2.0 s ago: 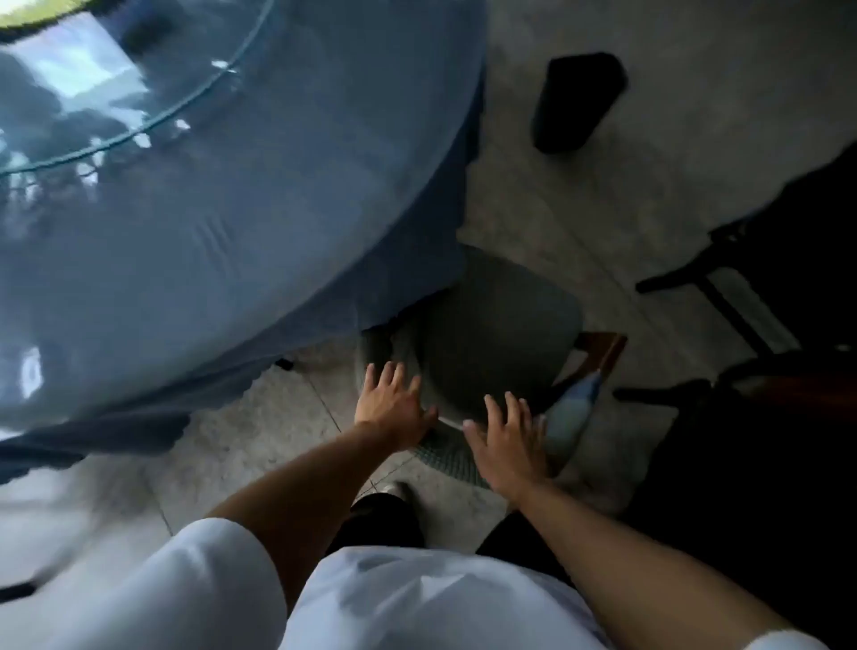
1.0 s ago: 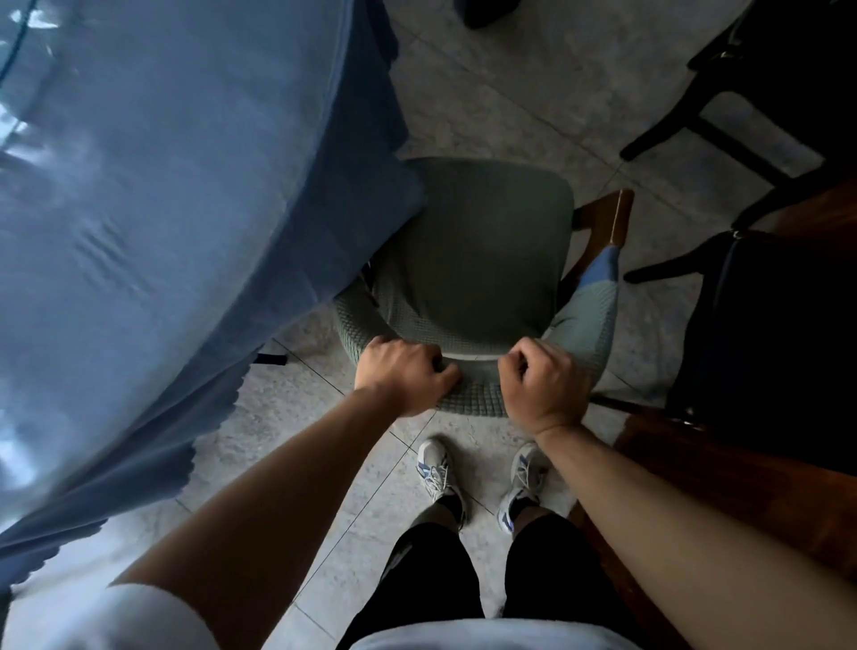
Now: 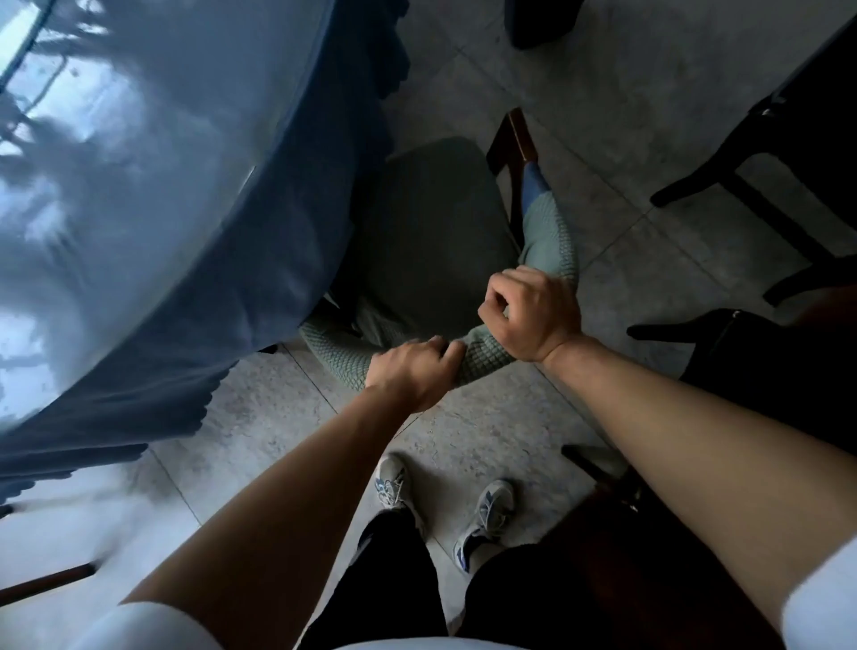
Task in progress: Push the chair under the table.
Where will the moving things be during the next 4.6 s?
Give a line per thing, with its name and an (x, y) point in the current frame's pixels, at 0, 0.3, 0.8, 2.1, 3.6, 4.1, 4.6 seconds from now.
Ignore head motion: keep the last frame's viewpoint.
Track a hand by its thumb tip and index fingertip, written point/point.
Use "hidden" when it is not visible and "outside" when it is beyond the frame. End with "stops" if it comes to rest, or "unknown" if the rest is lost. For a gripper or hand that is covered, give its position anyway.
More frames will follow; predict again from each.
green-covered wooden armchair: (435, 261) (440, 212) (437, 127) outside outside outside outside
left hand: (459, 338)/(450, 353) (466, 292)/(458, 316) (479, 214)/(476, 252) (509, 145)/(472, 174) (290, 99)/(243, 112) (272, 94)/(228, 111) (272, 85)/(224, 103)
right hand: (489, 297)/(504, 309) (493, 248)/(505, 259) (499, 170)/(511, 178) (533, 113)/(508, 117) (317, 62)/(284, 53) (299, 59)/(269, 51) (292, 62)/(257, 45)

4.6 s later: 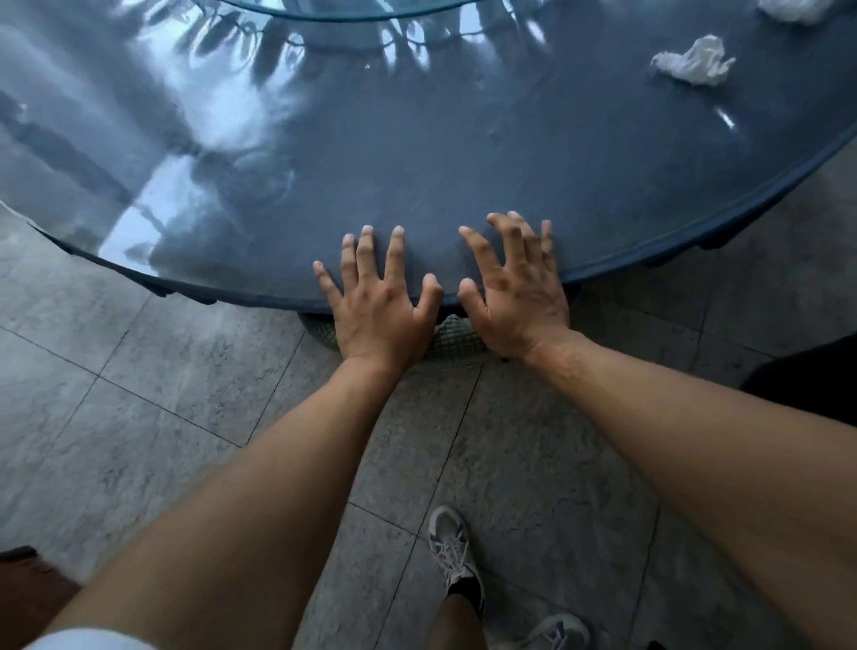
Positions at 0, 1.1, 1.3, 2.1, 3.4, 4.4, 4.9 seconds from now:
left hand: (427, 277)/(393, 232) (234, 376)/(176, 334) (139, 439)/(55, 410) outside outside outside outside
right hand: (468, 280)/(474, 230) (346, 328)/(360, 260) (240, 345)/(256, 269) outside outside outside outside

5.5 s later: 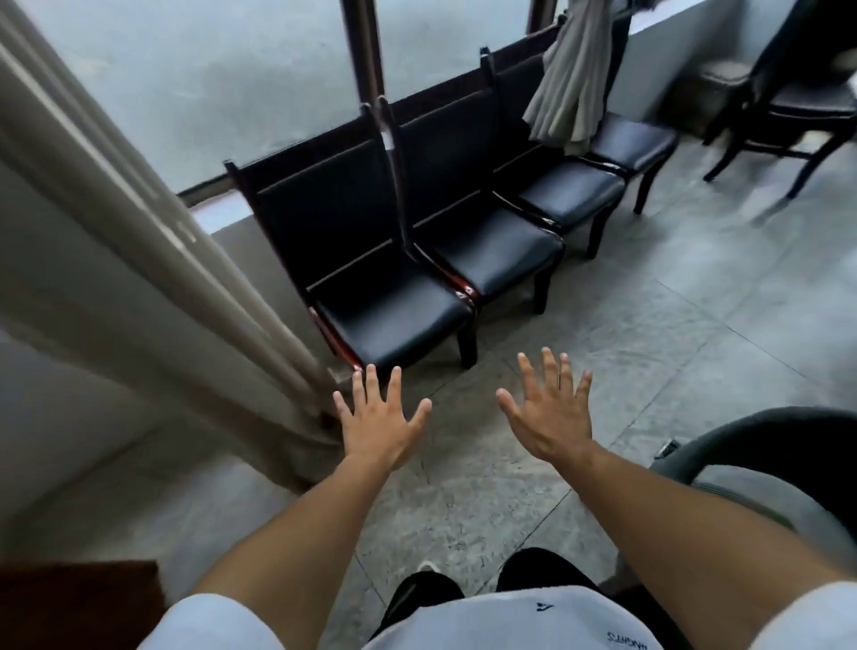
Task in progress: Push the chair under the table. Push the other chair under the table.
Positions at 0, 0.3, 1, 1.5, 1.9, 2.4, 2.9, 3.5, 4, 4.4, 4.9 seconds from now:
green-covered wooden armchair: (757, 503) (757, 503) (757, 503) (757, 503) (757, 503) (757, 503) (757, 503) (766, 538) (777, 534) (787, 506) (802, 516)
left hand: (427, 393)/(395, 362) (482, 310)/(458, 285) (619, 196)/(603, 180) (737, 172)/(735, 160) (853, 205)/outside outside outside outside outside (849, 415)/(840, 414) (831, 415)/(832, 415)
right hand: (505, 384)/(528, 349) (547, 315)/(571, 293) (679, 217)/(705, 214) (784, 196)/(821, 205) outside outside outside outside/(839, 443) outside/(829, 427) (846, 412)/(795, 403) (832, 433)/(803, 432)

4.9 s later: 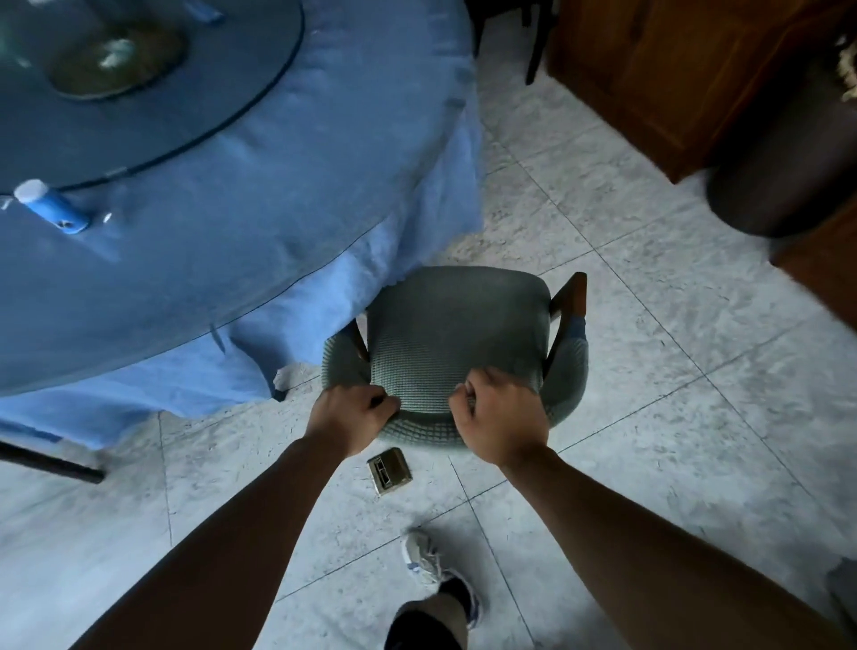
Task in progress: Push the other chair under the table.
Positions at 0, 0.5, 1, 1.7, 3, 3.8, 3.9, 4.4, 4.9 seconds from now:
green-covered wooden armchair: (455, 351) (454, 295) (480, 258) (517, 238) (410, 197) (407, 198) (407, 198) hidden hidden
left hand: (384, 420)/(386, 419) (430, 339)/(422, 365) (489, 297)/(485, 325) (540, 244)/(493, 251) (385, 180)/(344, 177) (369, 174)/(324, 188) (360, 177)/(315, 195) (274, 306)/(225, 353) (116, 562)/outside
right hand: (465, 385)/(477, 401) (488, 301)/(488, 289) (530, 246)/(517, 241) (557, 222)/(534, 210) (404, 162)/(386, 153) (389, 170)/(367, 162) (381, 173)/(356, 165) (288, 266)/(252, 266) (130, 479)/(80, 469)

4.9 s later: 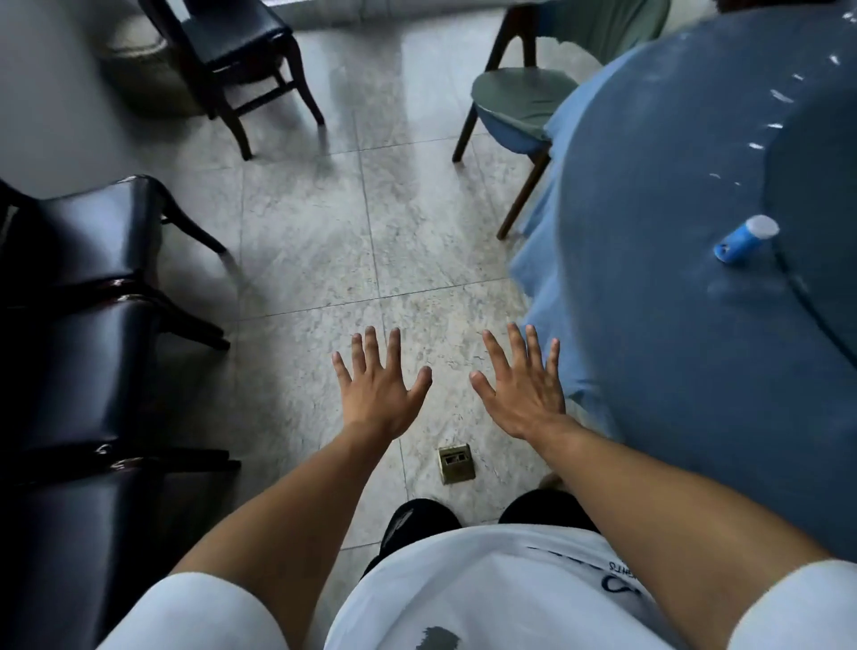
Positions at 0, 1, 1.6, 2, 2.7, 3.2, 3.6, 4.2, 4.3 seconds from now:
left hand: (424, 364)/(389, 325) (379, 107)/(348, 98) (347, 8)/(328, 5) outside outside outside outside outside outside
right hand: (473, 365)/(489, 325) (422, 103)/(432, 85) (386, 3)/outside outside outside outside outside outside outside

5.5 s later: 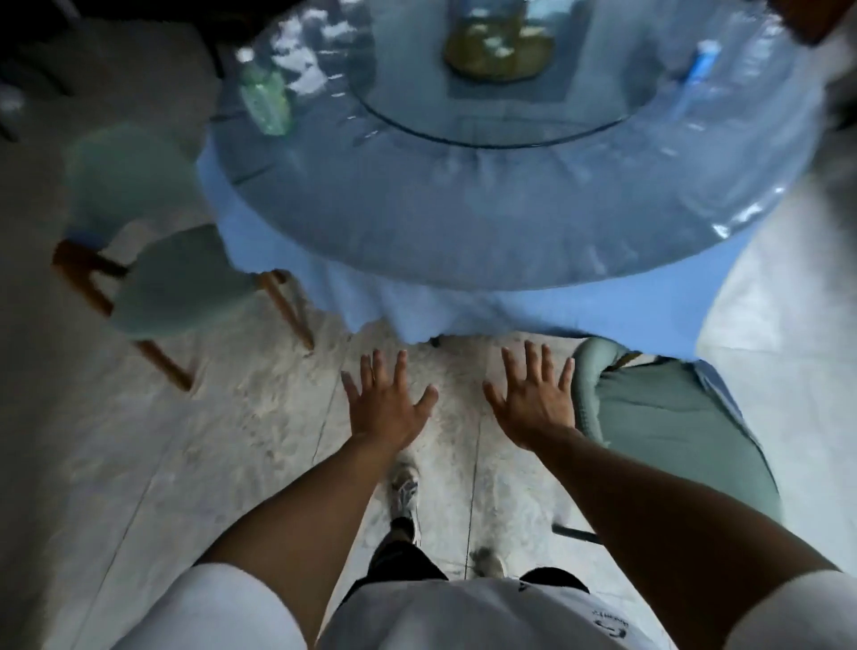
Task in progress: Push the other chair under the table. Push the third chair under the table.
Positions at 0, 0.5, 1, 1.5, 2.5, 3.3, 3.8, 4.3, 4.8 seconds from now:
green-covered wooden armchair with blue patches: (669, 436) (669, 436) (669, 436) (662, 417) (647, 476) (632, 541) (671, 455) (705, 389) (762, 358)
left hand: (431, 382)/(400, 348) (548, 306)/(546, 269) (641, 346)/(661, 315) (609, 386)/(636, 378) (587, 468)/(596, 452) (632, 587)/(606, 537) (669, 494)/(641, 454) (717, 422)/(680, 395) (773, 392)/(727, 368)
right hand: (488, 380)/(511, 346) (595, 341)/(633, 339) (667, 387)/(701, 409) (625, 415)/(635, 444) (620, 501)/(622, 517) (664, 604)/(666, 596) (709, 505)/(707, 494) (746, 429)/(738, 409) (806, 387)/(789, 364)

